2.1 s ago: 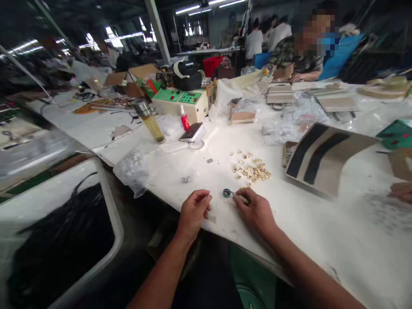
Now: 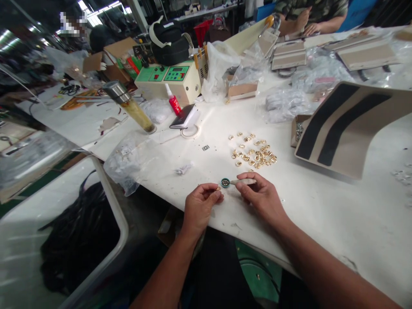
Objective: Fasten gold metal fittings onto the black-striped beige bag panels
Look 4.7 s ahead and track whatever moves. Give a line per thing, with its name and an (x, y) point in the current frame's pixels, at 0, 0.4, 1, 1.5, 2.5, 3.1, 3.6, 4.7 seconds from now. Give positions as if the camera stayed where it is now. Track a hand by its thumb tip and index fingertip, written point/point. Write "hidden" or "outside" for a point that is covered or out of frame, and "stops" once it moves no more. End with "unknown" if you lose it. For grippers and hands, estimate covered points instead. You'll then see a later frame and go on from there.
thin tool with pale handle: (243, 182) (244, 185) (242, 186) (245, 186) (301, 158) (278, 165) (244, 182) (238, 187)
small gold metal fitting: (219, 188) (223, 191) (222, 190) (227, 193) (242, 207) stops
small gold metal fitting: hidden hidden hidden hidden hidden hidden (206, 181) (214, 185)
left hand: (223, 190)/(217, 188) (225, 195)/(216, 182) (224, 193)/(215, 179) (227, 195)/(218, 182) (242, 172)/(242, 178) (217, 161)/(216, 166) (208, 178)/(206, 175) (214, 184)/(212, 183)
right hand: (236, 183)/(237, 180) (239, 184)/(238, 186) (237, 185)/(237, 186) (241, 184)/(239, 186) (295, 151)/(288, 157) (273, 161)/(271, 164) (241, 184)/(240, 181) (232, 187)/(232, 187)

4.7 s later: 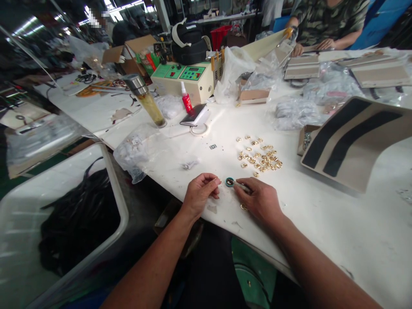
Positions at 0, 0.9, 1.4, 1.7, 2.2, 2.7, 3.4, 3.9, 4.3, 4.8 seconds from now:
thin tool with pale handle: (242, 186) (248, 181) (247, 182) (250, 182) (246, 183) (241, 184) (243, 186) (250, 180) (248, 182) (246, 183)
small gold metal fitting: (219, 182) (224, 180) (224, 182) (225, 188) (233, 198) stops
left hand: (221, 180)/(218, 179) (226, 183)/(222, 182) (226, 184)/(222, 182) (229, 188)/(226, 186) (233, 200)/(235, 197) (241, 166)/(243, 164) (256, 168)/(258, 172) (219, 182)/(219, 180) (223, 187)/(225, 186) (224, 187)/(226, 187)
right hand: (237, 186)/(236, 185) (243, 180)/(241, 179) (240, 182)/(240, 180) (243, 176)/(246, 189) (242, 184)/(239, 182) (239, 188)/(235, 183) (240, 187)/(235, 184) (243, 180)/(242, 177) (242, 181)/(240, 181) (240, 182)/(239, 183)

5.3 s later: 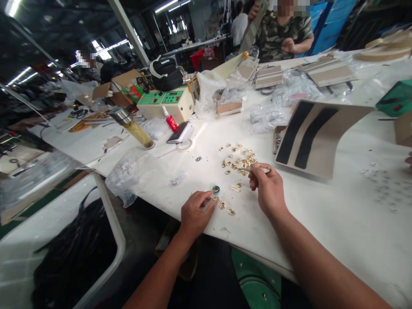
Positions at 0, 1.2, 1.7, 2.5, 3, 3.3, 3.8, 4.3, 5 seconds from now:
thin tool with pale handle: (259, 170) (248, 172) (228, 190) stops
small gold metal fitting: hidden (209, 171) (198, 191) (203, 191) (210, 193) (210, 194) (210, 193) (211, 194) (210, 207)
left hand: (212, 202)/(214, 196) (207, 169)/(210, 169) (196, 189)/(199, 187) (205, 194)/(200, 190) (212, 198)/(207, 192) (212, 198)/(207, 193) (211, 198)/(207, 193) (212, 198)/(208, 194) (206, 196)/(206, 191)
right hand: (252, 165)/(253, 169) (241, 169)/(241, 172) (223, 191)/(224, 190) (223, 191)/(224, 190) (221, 189)/(221, 188) (220, 190)/(221, 190) (220, 188)/(222, 188) (219, 188)/(227, 198) (224, 191)/(224, 190)

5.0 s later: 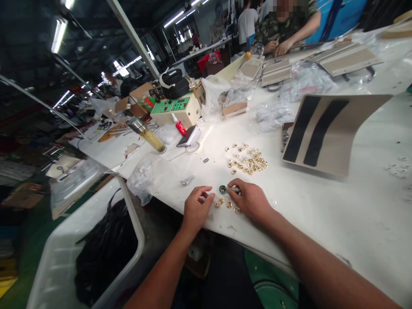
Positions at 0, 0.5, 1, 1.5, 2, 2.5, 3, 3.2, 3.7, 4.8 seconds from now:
small gold metal fitting: hidden hidden hidden (208, 181) (214, 193) stops
left hand: (212, 195)/(212, 190) (222, 170)/(224, 167) (235, 172)/(235, 173) (206, 179)/(210, 178) (213, 195)/(215, 192) (213, 195)/(216, 192) (214, 197)/(217, 194) (212, 195)/(213, 193) (211, 195)/(212, 192) (231, 169)/(234, 165)
right hand: (229, 190)/(229, 189) (227, 190)/(227, 190) (228, 191)/(225, 190) (228, 180)/(232, 180) (221, 187)/(225, 188) (221, 189)/(224, 189) (222, 186)/(230, 195) (227, 185)/(229, 185) (230, 190)/(229, 191) (228, 189)/(226, 190)

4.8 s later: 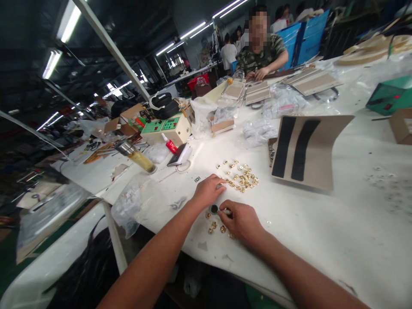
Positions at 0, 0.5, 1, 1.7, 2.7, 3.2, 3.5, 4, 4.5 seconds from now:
thin tool with pale handle: (225, 211) (226, 211) (225, 212) (227, 201) (220, 214) (223, 214) (228, 206) (227, 212) (225, 212)
small gold metal fitting: hidden hidden hidden (201, 209) (210, 218) (210, 219) (210, 221) (212, 227) (212, 227)
left hand: (224, 188)/(226, 184) (223, 183)/(223, 181) (219, 183)/(223, 184) (200, 210)/(200, 208) (208, 222)/(209, 220) (209, 223)/(210, 223) (209, 223)/(210, 223) (204, 222)/(206, 224) (222, 186)/(224, 182)
right hand: (222, 212)/(220, 213) (223, 212)/(221, 212) (222, 212)/(220, 213) (221, 201)/(224, 199) (214, 217)/(217, 214) (215, 215)/(221, 219) (220, 207)/(224, 206) (220, 212)/(223, 211) (221, 212)/(221, 213)

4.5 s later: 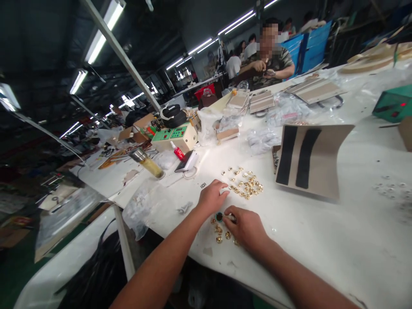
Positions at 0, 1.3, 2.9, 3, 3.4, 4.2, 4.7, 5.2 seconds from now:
small gold metal fitting: hidden (211, 218) (215, 226) (211, 223) (211, 226) (210, 240) stops
left hand: (227, 192)/(229, 188) (208, 220)/(212, 218) (211, 228)/(213, 225) (209, 228)/(213, 227) (209, 230)/(210, 226) (226, 188)/(229, 184) (227, 189)/(227, 191) (204, 206)/(205, 207)

